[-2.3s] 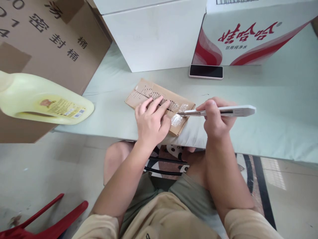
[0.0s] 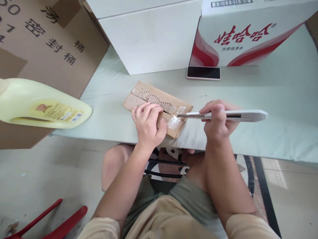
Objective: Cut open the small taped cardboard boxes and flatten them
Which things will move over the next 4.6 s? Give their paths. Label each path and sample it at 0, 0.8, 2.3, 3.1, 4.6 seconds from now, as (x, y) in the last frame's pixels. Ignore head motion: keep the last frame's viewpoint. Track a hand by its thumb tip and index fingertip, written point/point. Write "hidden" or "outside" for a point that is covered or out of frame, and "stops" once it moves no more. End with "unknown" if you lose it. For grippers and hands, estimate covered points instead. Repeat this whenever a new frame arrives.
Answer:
small torn cardboard box: (158, 105) (158, 105) (158, 105) (157, 108) (138, 94)
white utility knife: (224, 116) (215, 116) (229, 116) (239, 111) (178, 106)
left hand: (163, 119)/(164, 114) (162, 119)/(164, 114) (162, 119)/(165, 111) (161, 116)/(162, 112) (111, 94)/(116, 97)
right hand: (216, 103)/(196, 117) (204, 104)/(191, 118) (221, 102)/(201, 119) (247, 100)/(210, 111) (178, 119)/(180, 106)

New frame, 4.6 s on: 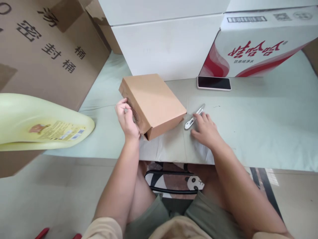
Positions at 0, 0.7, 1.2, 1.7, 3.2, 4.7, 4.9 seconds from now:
small torn cardboard box: (153, 105) (160, 106) (175, 104) (173, 103) (162, 103) (169, 109) (169, 105)
right hand: (193, 130)/(193, 116) (183, 129)/(181, 119) (185, 124)/(190, 118) (189, 119)/(200, 107) (215, 109)/(216, 107) (204, 110)/(198, 122) (206, 109)/(198, 115)

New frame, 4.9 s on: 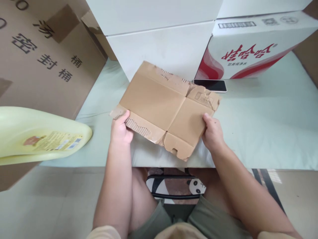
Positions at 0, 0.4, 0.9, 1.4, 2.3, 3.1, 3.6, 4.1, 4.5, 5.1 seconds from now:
small torn cardboard box: (167, 110) (171, 113) (162, 105) (156, 104) (207, 97) (294, 78) outside outside (289, 67) (289, 67)
left hand: (131, 109)/(128, 106) (135, 110)/(133, 107) (124, 108)/(123, 106) (117, 113)/(115, 111) (118, 104)/(128, 105) (117, 105)/(127, 107) (122, 104)/(132, 108) (133, 101)/(139, 108) (129, 99)/(137, 108) (84, 112)/(99, 116)
right hand: (203, 113)/(196, 118) (206, 112)/(201, 112) (186, 126)/(188, 132) (180, 131)/(179, 131) (235, 125)/(232, 122) unknown

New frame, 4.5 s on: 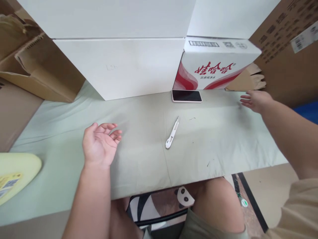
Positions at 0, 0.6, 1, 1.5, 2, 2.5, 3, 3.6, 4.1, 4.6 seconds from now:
small taped cardboard box: (42, 69) (42, 69) (42, 69) (117, 142) (147, 141) (152, 143) (137, 133) (158, 131) (153, 138) (151, 138)
left hand: (96, 119)/(108, 129) (17, 147)/(47, 148) (3, 152)/(34, 153) (3, 157)/(22, 145) (98, 126)/(112, 124) (115, 128)/(123, 121) (89, 129)/(91, 122) (140, 148)/(139, 164) (126, 133)/(122, 143) (139, 146)/(140, 128)
right hand: (245, 93)/(243, 94) (114, 125)/(106, 121) (34, 95)/(31, 93) (129, 147)/(144, 153) (175, 148)/(177, 135) (180, 158)/(177, 143) (180, 146)/(166, 131) (192, 172)/(174, 157) (173, 166)/(167, 156) (172, 165)/(167, 158)

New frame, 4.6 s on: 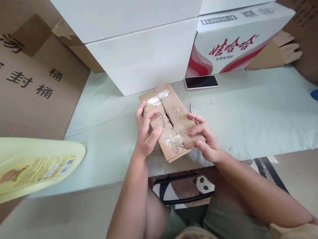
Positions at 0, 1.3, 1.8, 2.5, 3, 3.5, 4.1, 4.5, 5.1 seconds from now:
white utility knife: (192, 110) (192, 123) (238, 105) (216, 155) (211, 158) (207, 159) (206, 157) (207, 154) (213, 159)
small taped cardboard box: (169, 123) (168, 133) (169, 128) (170, 122) stops
left hand: (161, 127)/(160, 113) (145, 121)/(142, 110) unknown
right hand: (194, 142)/(188, 137) (191, 127)/(190, 119) (211, 127)/(220, 115) (212, 156)/(205, 159) (204, 160)/(199, 162) (203, 161)/(194, 160) (202, 159)/(195, 158) (203, 154)/(194, 155) (207, 156)/(198, 157)

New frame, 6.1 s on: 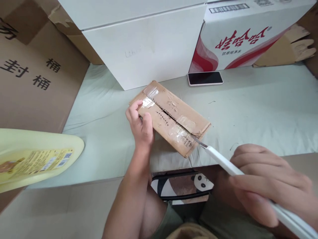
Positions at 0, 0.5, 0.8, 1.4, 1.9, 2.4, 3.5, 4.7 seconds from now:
white utility knife: (210, 144) (200, 112) (175, 116) (179, 116) (178, 117) (178, 117) (181, 119) (228, 98)
small taped cardboard box: (171, 119) (178, 126) (172, 127) (173, 126) (172, 126) (170, 125) (171, 125) (179, 125)
left hand: (145, 114)/(141, 104) (154, 117)/(150, 107) (155, 117)/(151, 106) (155, 116)/(152, 105) (155, 116)/(152, 106) (155, 116)/(152, 106) (156, 117)/(152, 106) (153, 116)/(140, 102)

